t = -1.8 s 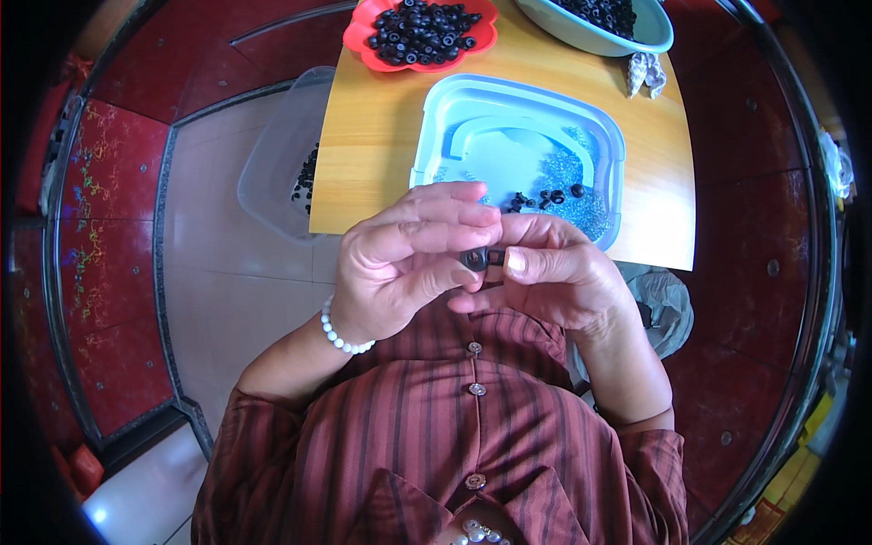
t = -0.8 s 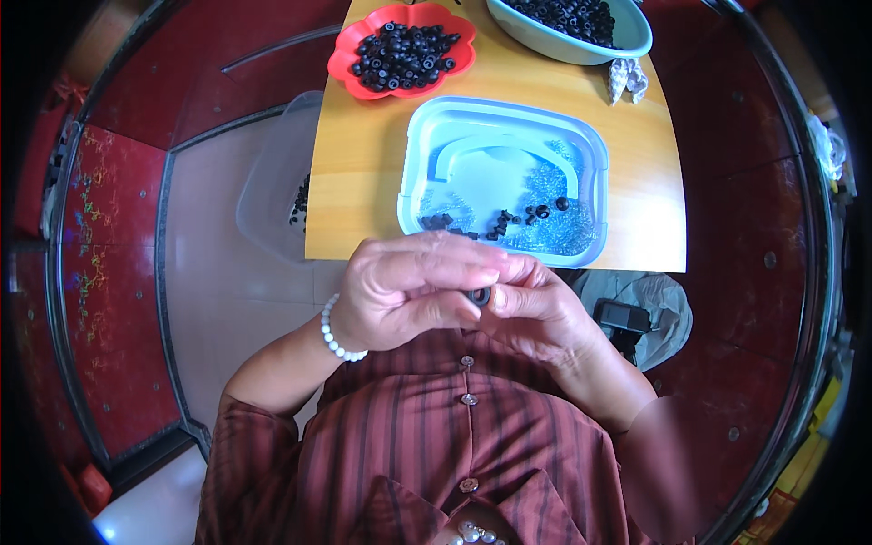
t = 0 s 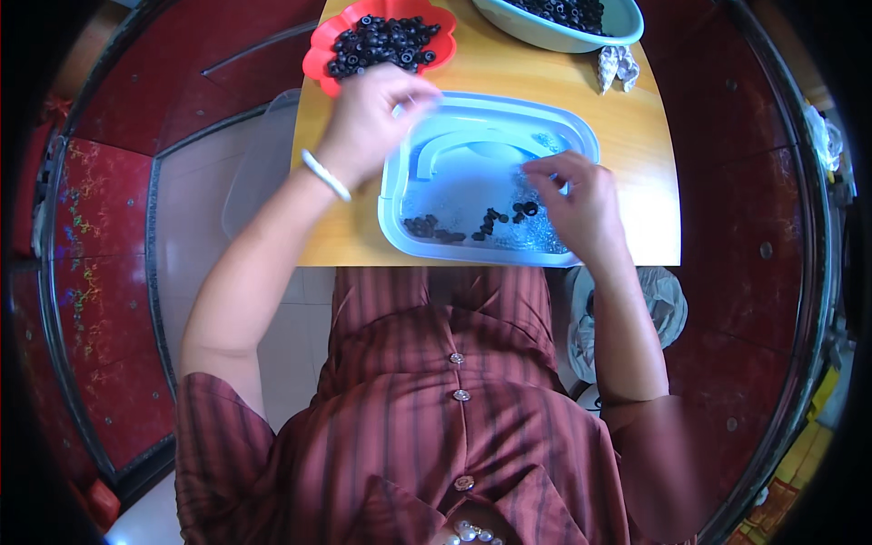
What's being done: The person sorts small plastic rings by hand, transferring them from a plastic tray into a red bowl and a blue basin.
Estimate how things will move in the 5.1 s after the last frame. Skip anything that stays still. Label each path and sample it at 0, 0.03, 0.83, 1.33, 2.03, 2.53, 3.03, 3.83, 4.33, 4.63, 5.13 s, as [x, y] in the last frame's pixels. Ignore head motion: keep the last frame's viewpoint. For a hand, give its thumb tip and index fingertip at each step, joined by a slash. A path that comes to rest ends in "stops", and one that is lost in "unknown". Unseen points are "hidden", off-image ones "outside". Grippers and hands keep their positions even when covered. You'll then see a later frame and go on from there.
black plastic ring: hidden hidden hidden [386, 212] [419, 237] [456, 238] [452, 239] [395, 209] [421, 220] [440, 231] [462, 250]
small black plastic insert: hidden hidden hidden hidden hidden hidden hidden hidden hidden [512, 205] [483, 241]
left hand: [418, 86]/[420, 72] [446, 120]/[448, 107] [421, 175]/[431, 160] [378, 217]/[392, 188] [417, 246]/[426, 209] [454, 247]/[456, 220] [448, 242]/[457, 226] [368, 205]/[394, 186] [394, 220]/[427, 198] [417, 232]/[447, 209] [440, 247]/[462, 221]
right hand: [539, 175]/[535, 167] [551, 171]/[547, 163] [502, 199]/[499, 192] [476, 191]/[476, 190] [499, 186]/[488, 183] [481, 224]/[482, 217] [473, 245]/[476, 231] [530, 217]/[541, 211] [537, 213]/[538, 201] [523, 205]/[516, 190] [508, 242]/[494, 221]

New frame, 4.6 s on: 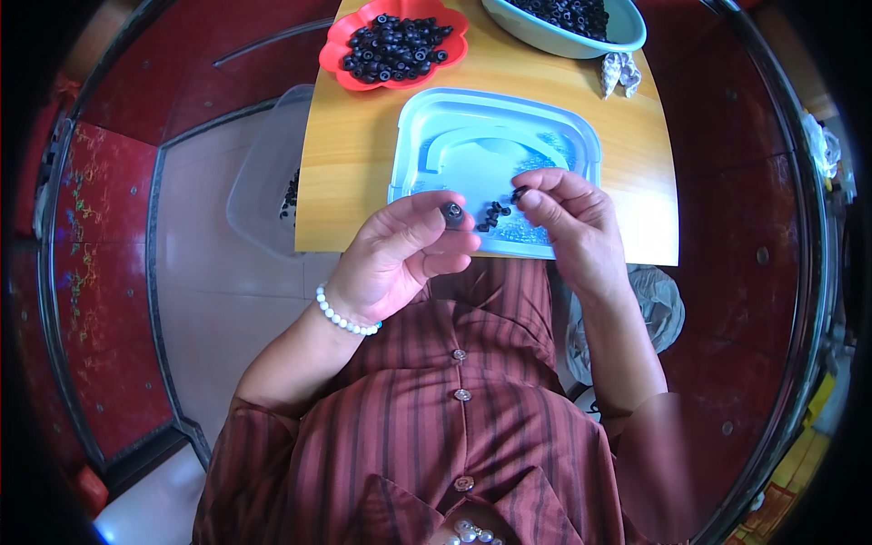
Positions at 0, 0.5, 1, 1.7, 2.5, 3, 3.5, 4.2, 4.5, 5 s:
black plastic ring: [452, 213] [473, 230] [473, 232] [478, 256] [446, 119] hidden hidden hidden hidden hidden
small black plastic insert: [520, 193] [495, 220] [492, 231] [490, 263] hidden hidden hidden hidden hidden hidden
black plastic ring: hidden hidden hidden hidden hidden hidden hidden [434, 143] [421, 178] [429, 216]
left hand: [431, 212]/[460, 193] [452, 225]/[473, 203] [457, 227]/[474, 207] [470, 249]/[488, 234] [428, 110]/[440, 102] [406, 46]/[409, 30] [483, 170]/[500, 161] [428, 133]/[444, 128] [403, 172]/[429, 158] [408, 208]/[435, 194]
right hand: [531, 193]/[524, 180] [518, 221]/[505, 201] [503, 228]/[500, 220] [500, 259]/[479, 248] [534, 204]/[526, 193] [562, 197]/[564, 188] [502, 179]/[504, 173] [494, 197]/[492, 192] [499, 217]/[497, 214] [492, 208]/[493, 200]

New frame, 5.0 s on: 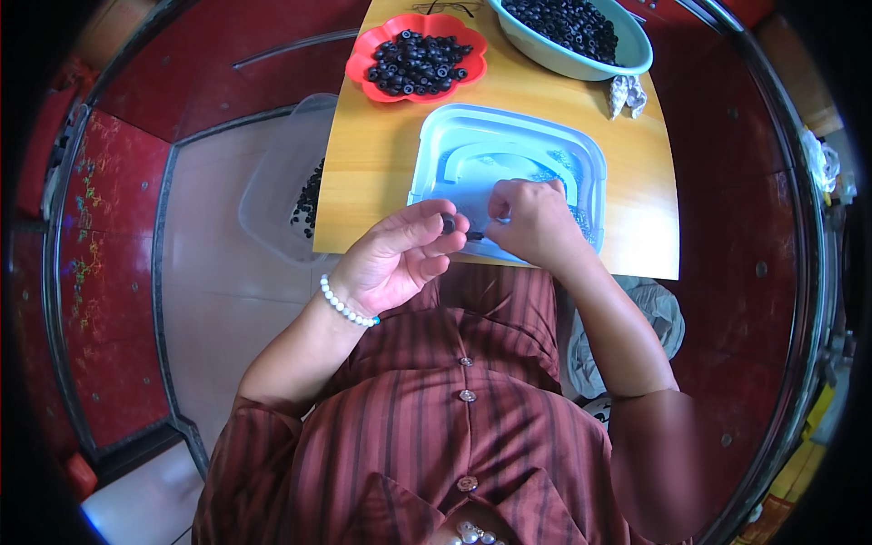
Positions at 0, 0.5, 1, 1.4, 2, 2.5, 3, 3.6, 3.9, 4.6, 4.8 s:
black plastic ring: [447, 223] [479, 218] [481, 230] [437, 241] [435, 222] [502, 237] [506, 244] [504, 245] [503, 250] [494, 281] [497, 303]
small black plastic insert: hidden hidden hidden hidden hidden [527, 231] [523, 233] [521, 248] [516, 254] [511, 285] hidden
left hand: [428, 215]/[453, 203] [460, 217]/[479, 201] [465, 228]/[481, 211] [423, 238]/[445, 222] [418, 219]/[437, 205] [479, 230]/[501, 214] [483, 234]/[507, 218] [479, 241]/[503, 221] [484, 248]/[503, 227] [486, 286]/[502, 257] [485, 311]/[503, 286]
right hand: [504, 219]/[505, 212] [519, 202]/[513, 188] [500, 235]/[499, 228] [526, 229]/[521, 220] [532, 221]/[533, 216] [542, 220]/[536, 217] [539, 237]/[530, 221] [542, 240]/[536, 233] [533, 246]/[531, 240] [532, 276]/[499, 266] [518, 296]/[498, 298]

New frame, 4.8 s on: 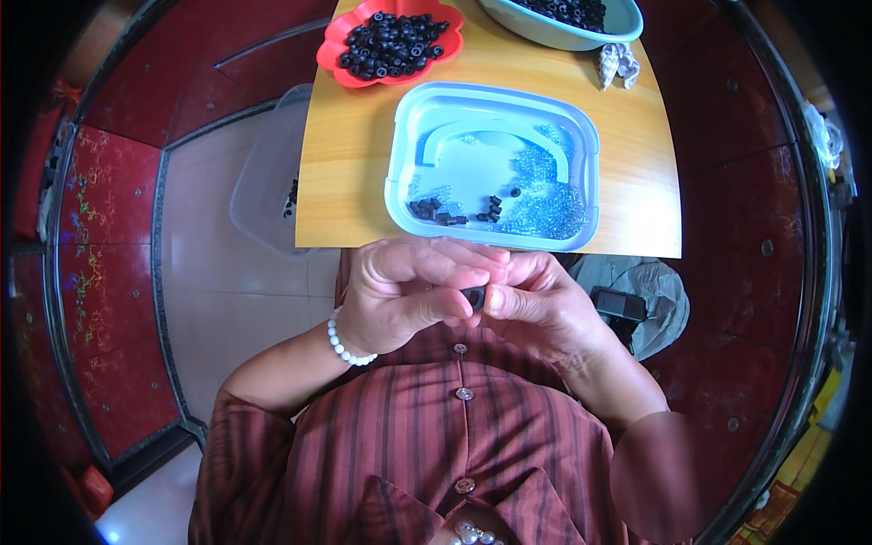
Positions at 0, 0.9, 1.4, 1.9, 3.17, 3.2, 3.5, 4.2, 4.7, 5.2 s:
handful of black plastic rings: hidden hidden hidden [551, 11] [540, 27] [535, 41] [485, 123] [469, 152] stops
left hand: [460, 307]/[480, 278] [385, 45]/[391, 29] [534, 3]/outside [542, 30]/outside [532, 64]/[534, 21] [525, 78]/[527, 32] [481, 159]/[483, 110] [432, 173]/[436, 163] [468, 189]/[475, 182] [460, 198]/[467, 185]
right hand: [498, 288]/[476, 291] [602, 137]/[594, 134] [583, 39]/[573, 10] [564, 29]/outside [554, 66]/[546, 27] [549, 80]/[541, 41] [495, 159]/[502, 124] [563, 176]/[557, 171] [545, 209]/[543, 198] [538, 202]/[539, 196]

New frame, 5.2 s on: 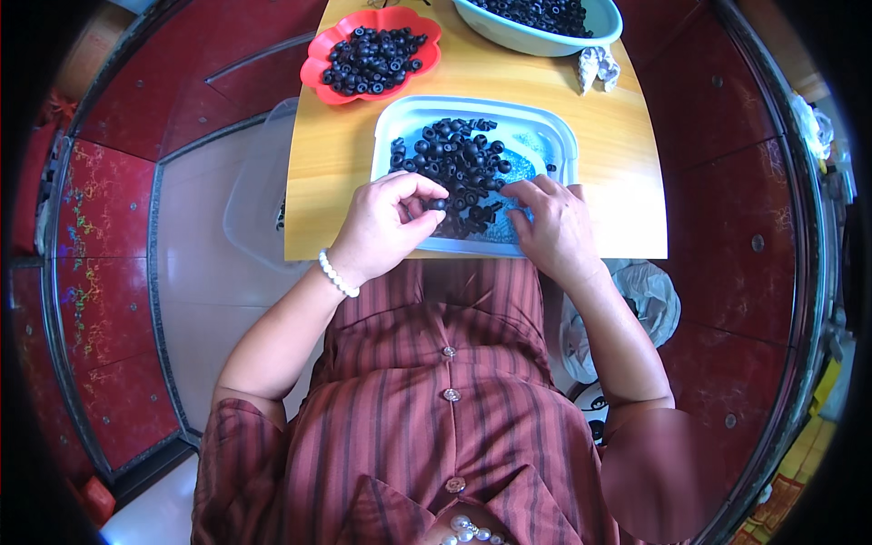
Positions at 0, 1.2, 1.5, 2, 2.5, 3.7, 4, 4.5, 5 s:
black plastic ring: [436, 204] [428, 226] [411, 224] [435, 220] [470, 230] [392, 241] [400, 242] [450, 248] [447, 255]
small black plastic insert: hidden hidden hidden hidden hidden hidden [446, 189] [457, 236] [477, 242]
left hand: [439, 209]/[446, 195] [413, 225]/[429, 207] [396, 221]/[412, 204] [422, 215]/[438, 200] [452, 233]/[472, 203] [374, 245]/[392, 216] [382, 245]/[402, 217] [423, 246]/[445, 223] [424, 257]/[448, 228]
right hand: [518, 208]/[519, 202] [522, 205]/[520, 202] [525, 202]/[523, 197] [528, 171]/[528, 175] [509, 222]/[506, 215] [458, 193]/[463, 188] [458, 196]/[462, 188] [472, 241]/[468, 220] [498, 234]/[484, 223]

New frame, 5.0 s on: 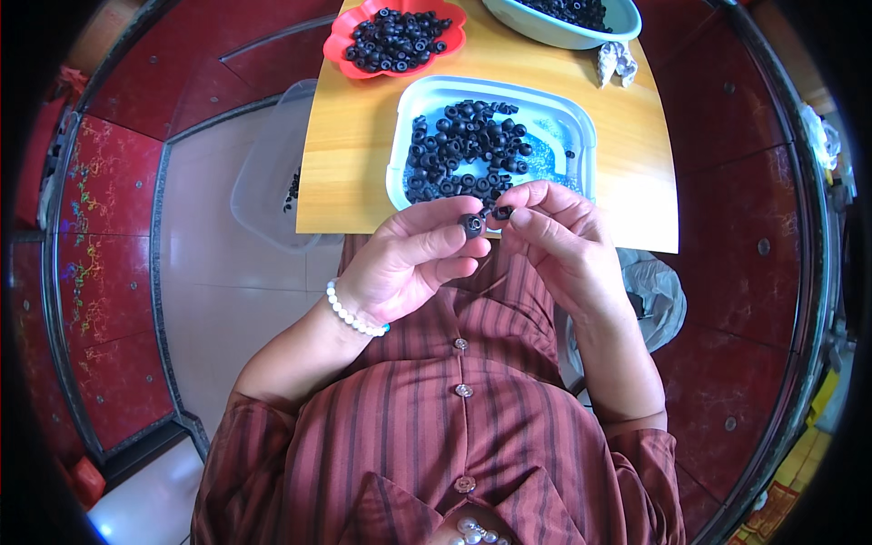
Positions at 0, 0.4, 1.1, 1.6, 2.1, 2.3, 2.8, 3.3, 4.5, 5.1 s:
black plastic ring: [471, 225] [473, 231] [472, 240] [473, 253] [468, 252] [468, 249] [468, 257] [481, 294] [475, 293] [480, 311]
small black plastic insert: [503, 213] [498, 224] [490, 238] [492, 253] [491, 248] [494, 246] [488, 254] [497, 291] [497, 295] hidden
left hand: [448, 226]/[473, 198] [449, 235]/[470, 203] [455, 244]/[468, 213] [462, 262]/[470, 229] [458, 265]/[476, 228] [456, 258]/[477, 224] [459, 265]/[474, 232] [471, 307]/[494, 271] [482, 315]/[487, 260] [486, 323]/[495, 279]
right hand: [525, 205]/[511, 195] [520, 218]/[505, 205] [514, 237]/[498, 222] [515, 249]/[502, 234] [522, 237]/[492, 230] [523, 237]/[492, 229] [519, 246]/[497, 234] [517, 268]/[482, 262] [521, 284]/[468, 269] [516, 299]/[471, 291]

